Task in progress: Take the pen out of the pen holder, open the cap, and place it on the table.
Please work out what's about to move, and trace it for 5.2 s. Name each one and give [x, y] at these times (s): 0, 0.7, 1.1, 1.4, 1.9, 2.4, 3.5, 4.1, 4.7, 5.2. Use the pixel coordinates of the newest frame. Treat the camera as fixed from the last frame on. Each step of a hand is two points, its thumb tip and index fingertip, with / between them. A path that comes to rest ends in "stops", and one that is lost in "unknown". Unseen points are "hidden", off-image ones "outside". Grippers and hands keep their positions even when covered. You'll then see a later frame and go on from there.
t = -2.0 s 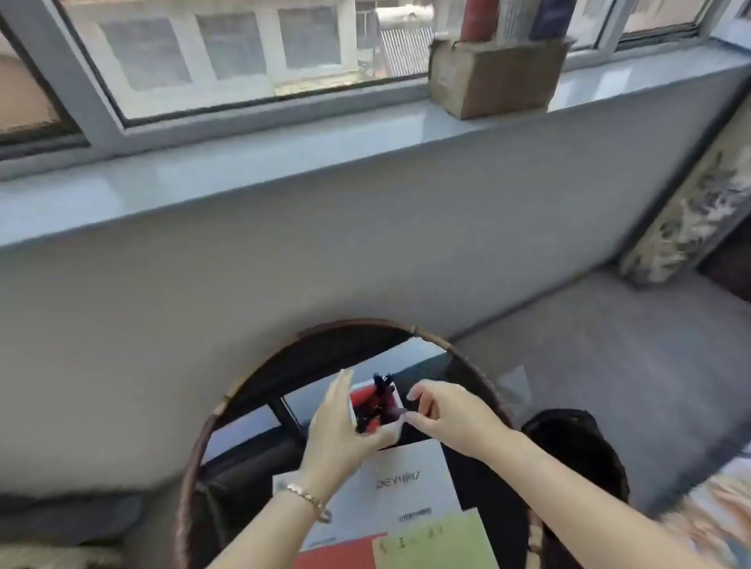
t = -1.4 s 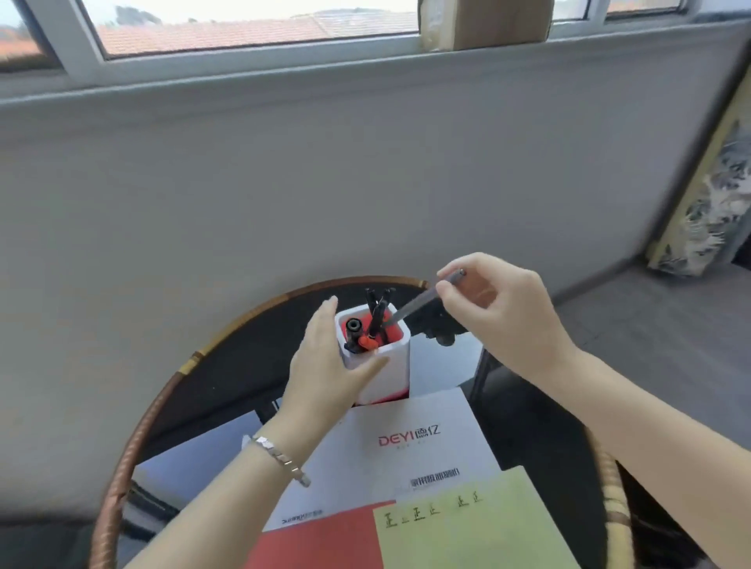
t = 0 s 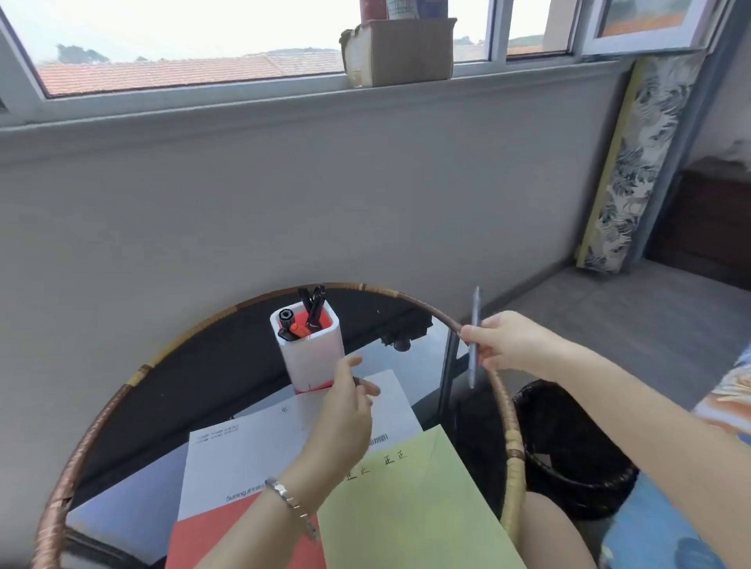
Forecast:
slim grey pen: [474, 337] [475, 371] hidden hidden hidden hidden [427, 361] stops
slim dark pen cap: [358, 381] [459, 350] hidden hidden hidden hidden hidden hidden hidden hidden
thin black marker: [317, 307] [317, 307] [317, 307] [317, 307] [314, 309] [330, 326] [409, 345] [449, 373] [429, 375] [429, 375]
small black marker cap: hidden hidden hidden hidden hidden hidden [374, 390] [403, 392] [442, 396] [442, 396]
left hand: [357, 380]/[366, 353] [464, 363]/[457, 364] [333, 373]/[344, 370] [266, 390]/[280, 384] [259, 392]/[273, 382] [345, 345]/[343, 311] [402, 372]/[416, 385] [402, 383]/[400, 393] [361, 372]/[368, 364] [236, 389]/[248, 368]
right hand: [458, 331]/[461, 347] [478, 350]/[472, 349] [389, 336]/[380, 323] [316, 294]/[328, 282] [307, 298]/[319, 299] [321, 328]/[320, 321] [390, 354]/[386, 382] [437, 357]/[442, 359] [392, 333]/[391, 333] [292, 310]/[296, 308]

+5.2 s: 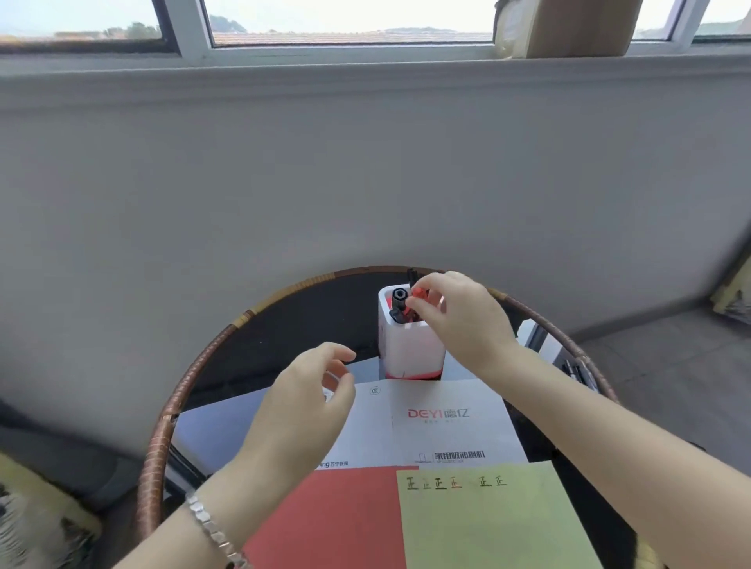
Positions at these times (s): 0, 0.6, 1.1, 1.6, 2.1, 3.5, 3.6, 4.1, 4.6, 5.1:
red and black marker: [415, 305] [413, 332] [501, 372] [534, 381] [571, 370] [605, 416] stops
red marker cap: hidden [404, 330] [410, 358] [416, 383] [421, 405] [537, 424] stops
thick silver marker: [399, 298] [399, 298] [399, 298] [399, 298] [399, 298] [399, 298] [404, 291] [427, 258] [498, 366] [512, 390]
thick black marker cap: hidden hidden hidden hidden hidden hidden hidden [392, 275] [451, 399] [454, 432]
left hand: [346, 363]/[359, 344] [431, 332]/[448, 336] [446, 393]/[466, 395] [481, 402]/[503, 426] [418, 398]/[441, 384] [427, 382]/[437, 380] [388, 374]/[400, 373] [381, 340]/[372, 291] [475, 395]/[492, 426] [477, 421]/[512, 402]
right hand: [409, 292]/[411, 290] [455, 363]/[453, 345] [474, 357]/[480, 390] [469, 377]/[476, 406] [529, 351]/[534, 368] [423, 300]/[418, 279] [391, 284]/[397, 270] [445, 231]/[439, 248] [454, 352]/[477, 398] [453, 383]/[480, 409]

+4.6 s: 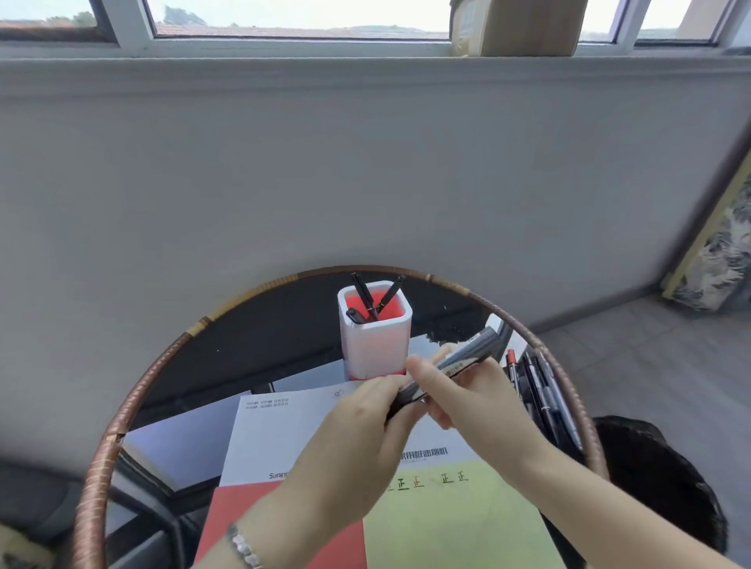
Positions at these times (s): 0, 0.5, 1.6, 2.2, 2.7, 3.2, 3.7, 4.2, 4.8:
thick silver marker: [452, 365] [467, 390] [500, 388] [505, 374] stops
thick black marker cap: [399, 402] [403, 437] [442, 409] [467, 402] [467, 402] [467, 402] hidden hidden hidden
thin black marker: [388, 294] [388, 294] [388, 294] [388, 294] [393, 296] [443, 360] [465, 381] [459, 390] [450, 386]
small black marker cap: hidden hidden hidden hidden hidden hidden [409, 418] [419, 433] [359, 420]
left hand: [430, 395]/[445, 426] [433, 421]/[464, 401] [442, 397]/[438, 380] [427, 392]/[435, 381] [340, 391]/[356, 383] [449, 370]/[459, 373] [430, 410]/[429, 416] [437, 418]/[455, 439] [364, 409]/[370, 408]
right hand: [408, 353]/[431, 398] [409, 384]/[435, 409] [475, 372]/[468, 363] [445, 312]/[441, 290] [403, 258]/[399, 266] [440, 354]/[428, 346] [438, 368]/[445, 401] [427, 388]/[428, 416] [433, 364]/[434, 361]

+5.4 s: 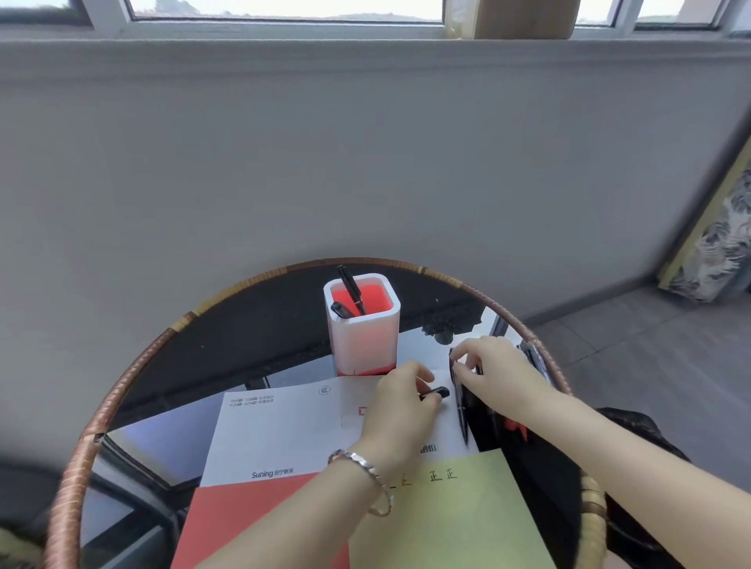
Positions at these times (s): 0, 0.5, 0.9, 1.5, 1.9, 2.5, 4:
thin black marker: [459, 399] [448, 413] stops
thin black marker: [343, 311] [343, 311] [355, 291] [336, 309] [397, 350] [427, 339] [420, 384]
small black marker cap: hidden hidden hidden [293, 326] [350, 392] hidden [396, 397]
left hand: [434, 383]/[432, 372] [346, 372]/[348, 355] [325, 353]/[323, 321] [346, 311]/[344, 302] [368, 382]/[383, 402] [383, 362]/[398, 392] [351, 366]/[364, 358]
right hand: [454, 355]/[447, 353] [357, 310]/[355, 289] [351, 266]/[351, 260] [385, 334]/[373, 334] [379, 353]/[372, 355] [394, 349]/[392, 366] [359, 283]/[354, 278]

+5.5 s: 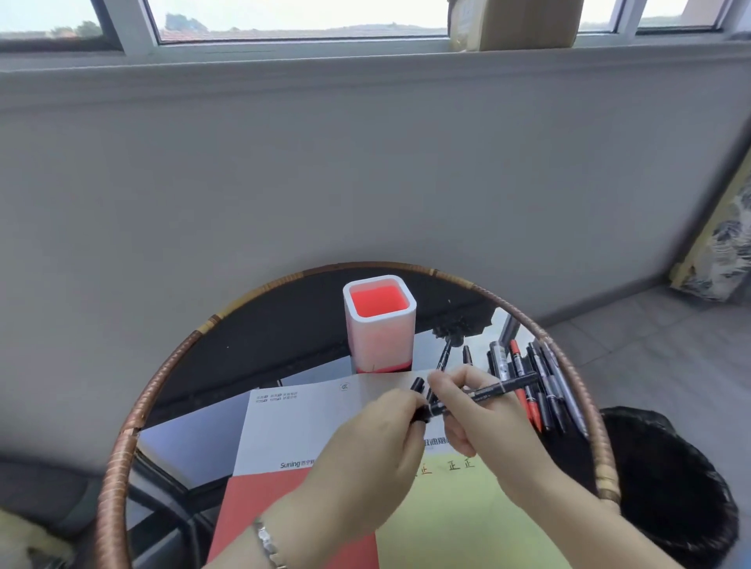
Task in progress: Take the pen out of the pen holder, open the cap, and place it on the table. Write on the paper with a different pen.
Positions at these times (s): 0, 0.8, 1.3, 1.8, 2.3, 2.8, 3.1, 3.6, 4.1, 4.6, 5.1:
thin black marker: [481, 394] [520, 414] [584, 436] [556, 427] [551, 432] [546, 431] [548, 431] [551, 430] [549, 432] [559, 431] [568, 461]
small black marker cap: [421, 414] [342, 405] [327, 415] stops
left hand: [425, 407]/[437, 408] [320, 414]/[345, 397] [466, 524]/[466, 501] [490, 537]/[482, 487] [490, 536]/[484, 488] [491, 536]/[485, 488] [490, 537]/[485, 488] [490, 537]/[484, 486] [491, 536]/[484, 488] [491, 538]/[486, 488] [460, 546]/[451, 507]
right hand: [427, 373]/[445, 402] [485, 388]/[512, 423] [537, 403]/[509, 402] [496, 415]/[518, 452] [499, 423]/[514, 452] [497, 429]/[511, 452] [499, 427]/[515, 450] [499, 428]/[518, 455] [494, 431]/[514, 457] [507, 432]/[526, 457] [498, 401]/[516, 420]

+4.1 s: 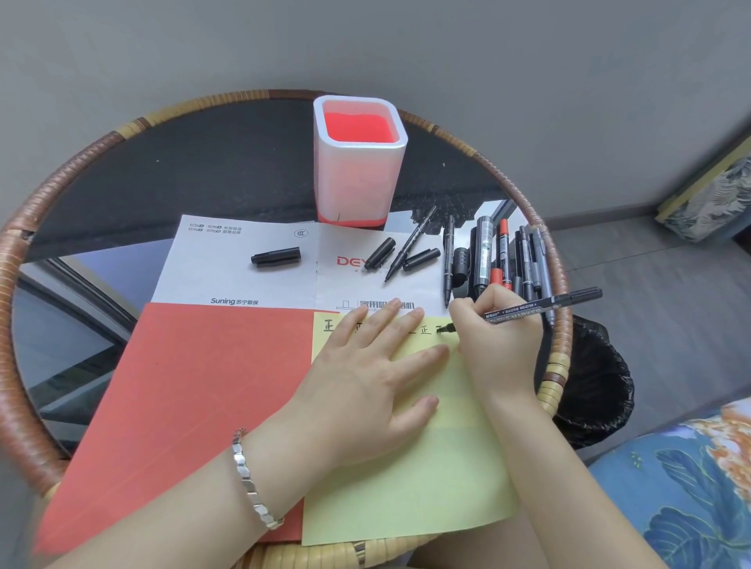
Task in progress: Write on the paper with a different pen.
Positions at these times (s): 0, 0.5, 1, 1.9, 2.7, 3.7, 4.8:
thin black marker: [411, 244] [411, 244] [411, 244] hidden [413, 248] [604, 300] [550, 306]
thin black marker: [521, 311] [532, 312] [537, 338] [337, 257] [352, 265] stops
left hand: [431, 395]/[434, 355] [430, 397]/[436, 355] [398, 399]/[396, 366] [384, 404]/[397, 363] [384, 403]/[398, 361] [436, 396]/[451, 356] [439, 399]/[444, 365]
right hand: [460, 303]/[476, 330] [473, 306]/[489, 331] [477, 270]/[492, 291] [387, 238]/[362, 222] [454, 230]/[438, 221] [577, 257]/[540, 295] [484, 293]/[495, 327]

